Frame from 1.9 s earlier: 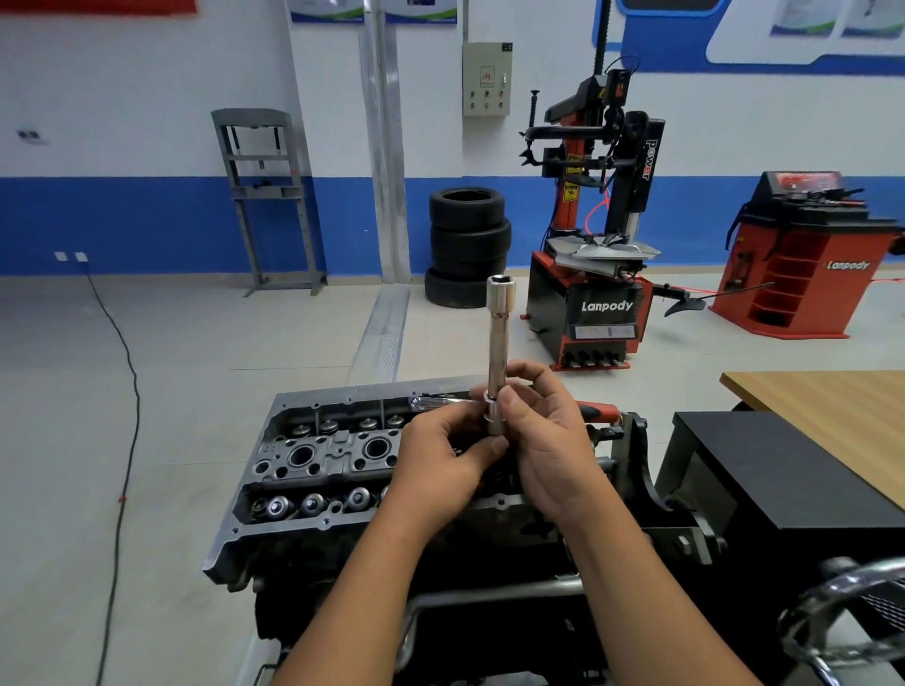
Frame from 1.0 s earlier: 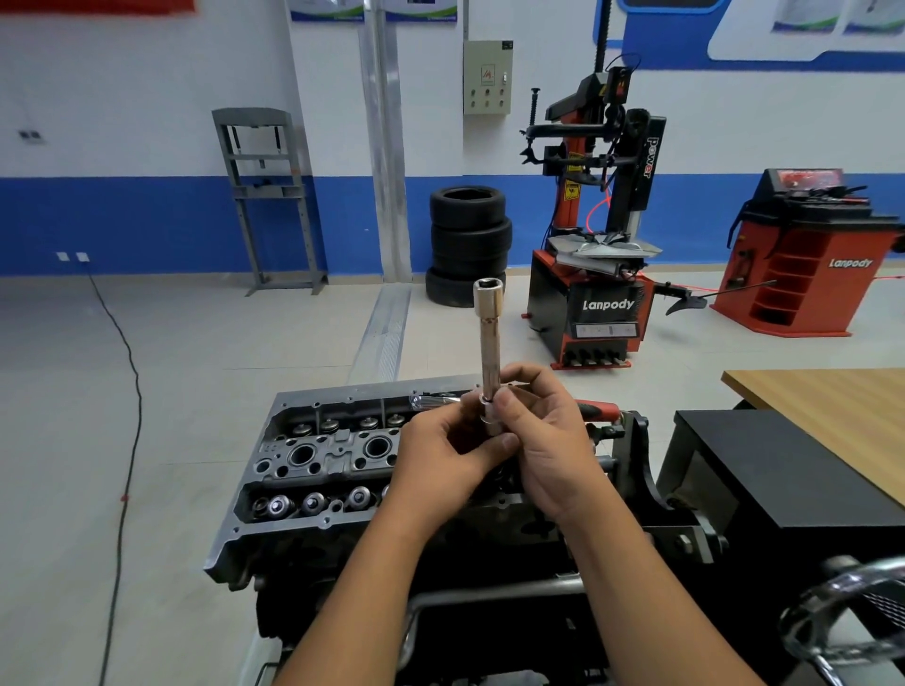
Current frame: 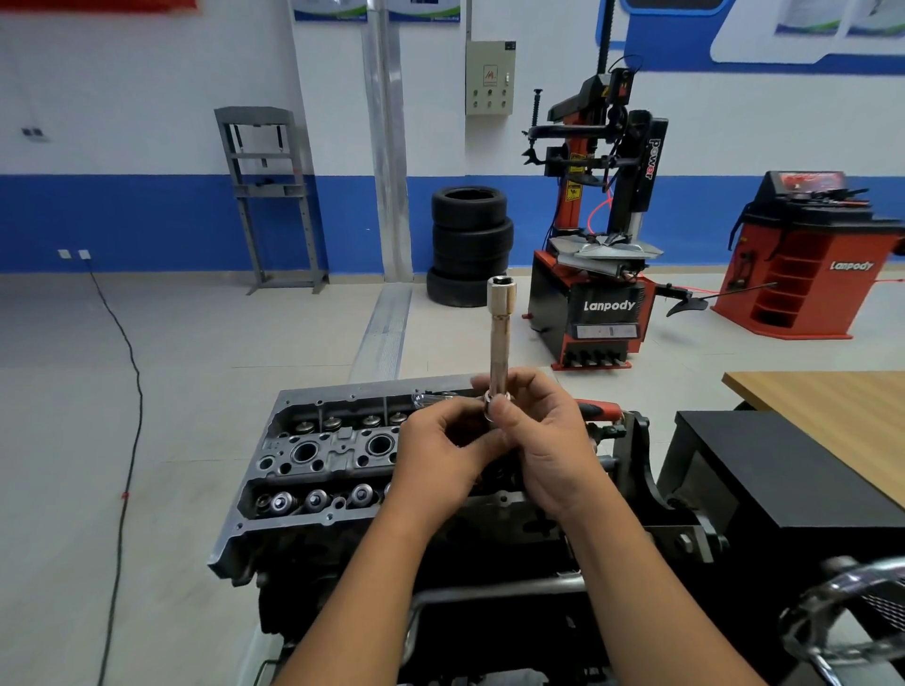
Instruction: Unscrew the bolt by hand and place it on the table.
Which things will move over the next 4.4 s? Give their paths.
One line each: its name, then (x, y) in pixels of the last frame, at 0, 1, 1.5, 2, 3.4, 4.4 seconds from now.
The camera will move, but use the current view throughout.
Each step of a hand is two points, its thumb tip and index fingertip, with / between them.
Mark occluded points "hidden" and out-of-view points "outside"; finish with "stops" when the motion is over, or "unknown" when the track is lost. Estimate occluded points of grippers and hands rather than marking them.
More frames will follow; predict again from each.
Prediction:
chrome socket extension bar with bit socket: (499, 349) (497, 345) (478, 349) (504, 343) (485, 345) (494, 343)
right hand: (488, 399)/(488, 380) (479, 392)/(478, 395) (480, 397)/(487, 392) (495, 379)/(477, 391) (483, 385)/(476, 391) (480, 391)/(483, 390)

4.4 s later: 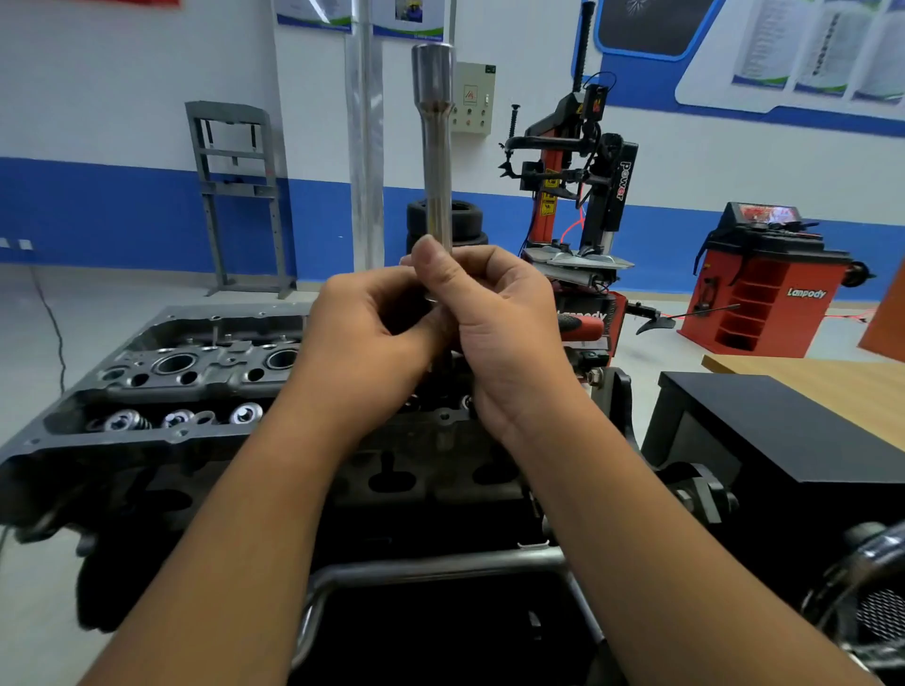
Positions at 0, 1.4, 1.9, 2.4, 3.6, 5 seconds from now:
chrome socket extension bar with bit socket: (438, 181) (431, 183) (433, 182) (442, 182) (443, 184) (417, 185)
left hand: (458, 302)/(469, 279) (455, 308)/(446, 286) (439, 306)/(444, 279) (451, 308)/(458, 293) (459, 335)/(443, 302) (448, 327)/(458, 282)
right hand: (417, 252)/(424, 270) (429, 237)/(418, 263) (409, 262)/(420, 266) (429, 243)/(419, 263) (408, 256)/(425, 265) (413, 255)/(418, 266)

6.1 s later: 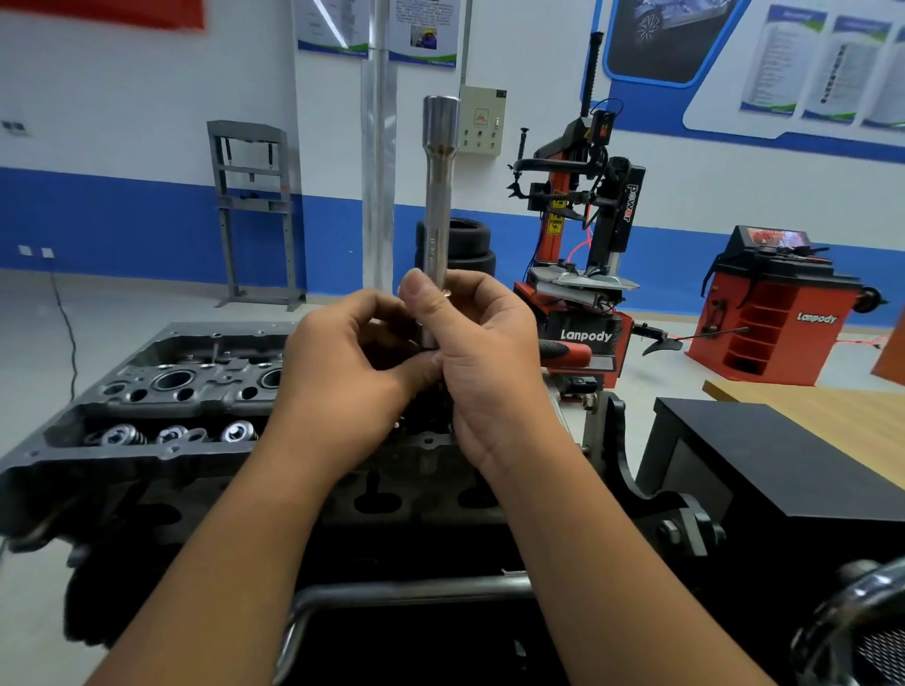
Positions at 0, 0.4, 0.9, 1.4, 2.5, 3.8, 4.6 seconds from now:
left hand: (441, 357)/(430, 317) (449, 357)/(434, 313) (442, 358)/(453, 311) (438, 359)/(444, 317) (442, 352)/(447, 306) (440, 360)/(445, 304) (444, 360)/(437, 310)
right hand: (408, 281)/(417, 286) (404, 285)/(417, 286) (409, 281)/(406, 293) (425, 271)/(409, 292) (423, 277)/(414, 289) (433, 273)/(418, 285) (425, 274)/(418, 285)

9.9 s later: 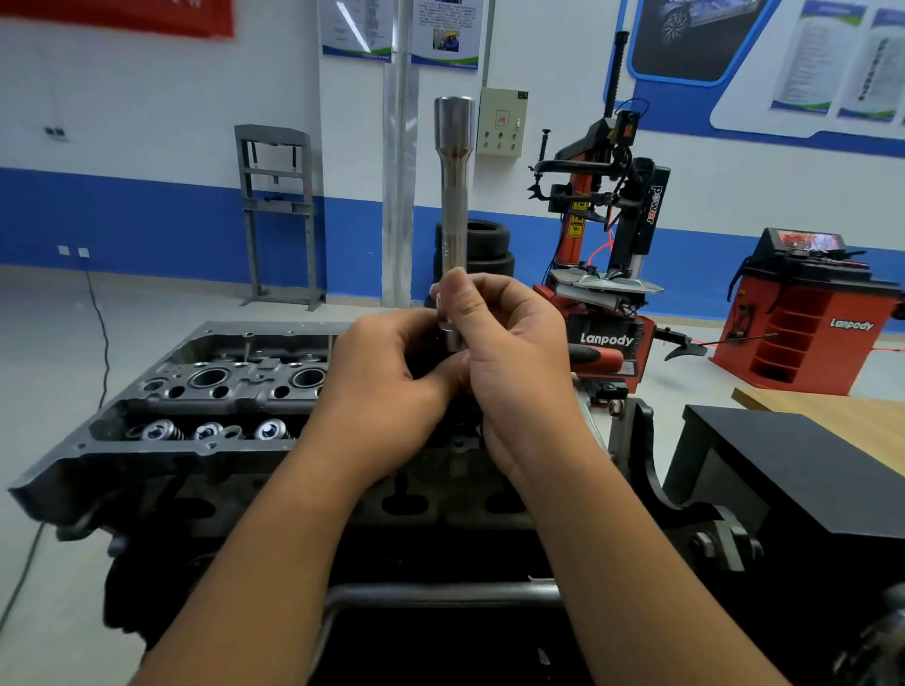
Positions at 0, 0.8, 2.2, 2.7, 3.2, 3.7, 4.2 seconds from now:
chrome socket extension bar with bit socket: (454, 219) (461, 219) (451, 217) (447, 217) (471, 216) stops
left hand: (470, 359)/(474, 323) (473, 360)/(479, 318) (472, 351)/(475, 320) (469, 341)/(462, 319) (464, 333)/(468, 313) (471, 357)/(477, 315) (470, 350)/(479, 316)
right hand: (447, 277)/(442, 294) (449, 274)/(440, 298) (429, 293)/(449, 295) (439, 286)/(440, 298) (445, 281)/(440, 296) (450, 283)/(440, 295) (457, 281)/(439, 300)

